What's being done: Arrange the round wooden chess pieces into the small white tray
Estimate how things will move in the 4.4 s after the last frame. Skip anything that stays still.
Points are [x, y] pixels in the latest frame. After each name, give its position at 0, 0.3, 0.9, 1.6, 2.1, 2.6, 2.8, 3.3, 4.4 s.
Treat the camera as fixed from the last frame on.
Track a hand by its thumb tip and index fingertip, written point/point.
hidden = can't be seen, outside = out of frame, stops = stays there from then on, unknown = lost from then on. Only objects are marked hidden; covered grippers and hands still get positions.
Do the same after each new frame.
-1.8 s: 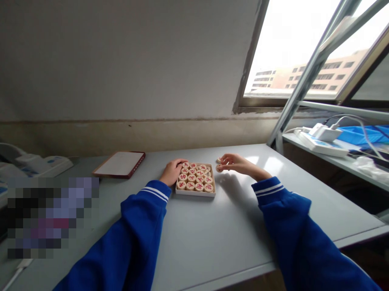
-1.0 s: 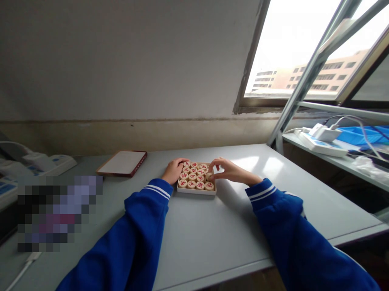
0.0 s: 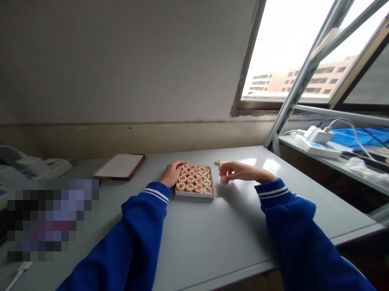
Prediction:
round wooden chess piece: [207, 169] [217, 164] [211, 163] hidden hidden hidden hidden hidden hidden
round wooden chess piece: hidden hidden hidden hidden [211, 169] [212, 179] [211, 182] [214, 170] hidden
right hand: [219, 181]/[221, 179] [215, 168]/[216, 163] [211, 163]/[214, 162] [196, 175]/[192, 170] [215, 167]/[213, 162] [214, 179]/[209, 174] [211, 185]/[209, 179] [212, 165]/[213, 164] [204, 174]/[204, 169]

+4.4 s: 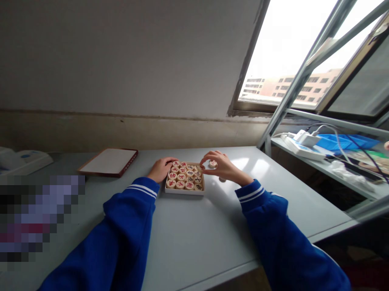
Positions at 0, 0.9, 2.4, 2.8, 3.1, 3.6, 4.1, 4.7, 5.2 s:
round wooden chess piece: hidden hidden [185, 168] [185, 167] [202, 159] [222, 159] [222, 159] [222, 159] hidden
round wooden chess piece: hidden hidden hidden hidden [183, 173] [182, 172] [221, 164] [224, 164] hidden
round wooden chess piece: hidden hidden [182, 180] [182, 180] [182, 180] [182, 180] [182, 180] [182, 179] [210, 167]
right hand: [200, 172]/[201, 167] [194, 188]/[191, 180] [202, 164]/[196, 151] [186, 170]/[183, 167] [203, 160]/[200, 157] [185, 177]/[178, 171] [222, 162]/[220, 163] [185, 183]/[181, 176] [210, 169]/[208, 166]

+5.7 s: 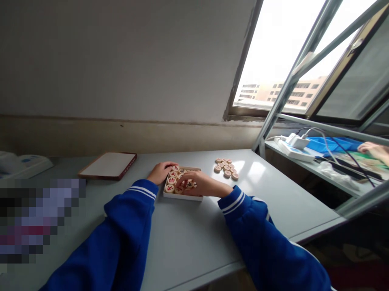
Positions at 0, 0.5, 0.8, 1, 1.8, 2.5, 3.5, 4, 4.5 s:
round wooden chess piece: [179, 188] [217, 176] hidden hidden hidden hidden hidden hidden hidden
round wooden chess piece: hidden hidden hidden hidden hidden [174, 181] [218, 171] [217, 171] hidden
round wooden chess piece: hidden hidden hidden hidden hidden [171, 188] [171, 188] [169, 187] [181, 176]
right hand: [184, 193]/[176, 188] [217, 176]/[217, 174] [207, 166]/[203, 158] [207, 164]/[206, 155] [175, 175]/[169, 169] [217, 163]/[214, 158] [220, 169]/[218, 168] [169, 196]/[164, 194] [180, 185]/[176, 177]

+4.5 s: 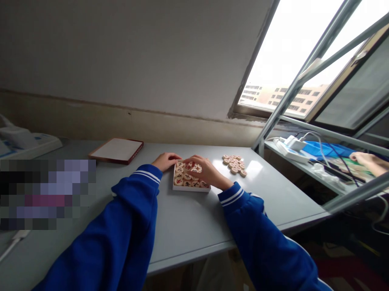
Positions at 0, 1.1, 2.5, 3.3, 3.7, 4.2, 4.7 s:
round wooden chess piece: [179, 181] [186, 177] hidden hidden hidden hidden hidden
round wooden chess piece: hidden hidden hidden hidden [195, 163] [195, 162] [203, 155]
left hand: [179, 161]/[182, 160] [178, 161]/[182, 160] [173, 158]/[176, 158] stops
right hand: [187, 172]/[184, 165] [182, 181]/[180, 174] [197, 161]/[196, 160] [194, 162]/[195, 161] [195, 162]/[194, 162] [196, 162]/[196, 159] [203, 154]/[204, 155]

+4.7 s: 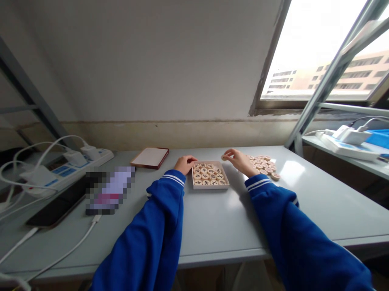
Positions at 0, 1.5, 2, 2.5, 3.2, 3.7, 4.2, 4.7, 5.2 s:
round wooden chess piece: [224, 158] [239, 159] [239, 159] [239, 159] hidden hidden hidden hidden hidden
round wooden chess piece: hidden hidden hidden hidden [217, 166] [231, 158] hidden hidden hidden
round wooden chess piece: hidden hidden hidden hidden hidden hidden [217, 171] [226, 161] [242, 157]

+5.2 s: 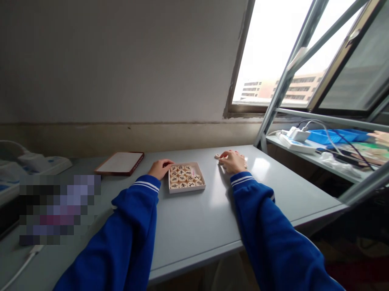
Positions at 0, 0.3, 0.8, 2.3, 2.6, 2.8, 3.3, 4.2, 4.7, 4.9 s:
round wooden chess piece: [199, 183] [199, 183] [199, 183] [198, 183] [199, 183] [199, 184] [221, 171] [224, 171] hidden hidden
right hand: [218, 158]/[219, 158] [199, 171]/[198, 169] [195, 178]/[196, 172] [197, 182]/[195, 178] [199, 185]/[197, 182] [198, 187]/[197, 182] [219, 171]/[219, 168] [207, 164]/[205, 162] [190, 173]/[189, 166] [193, 167]/[194, 161]

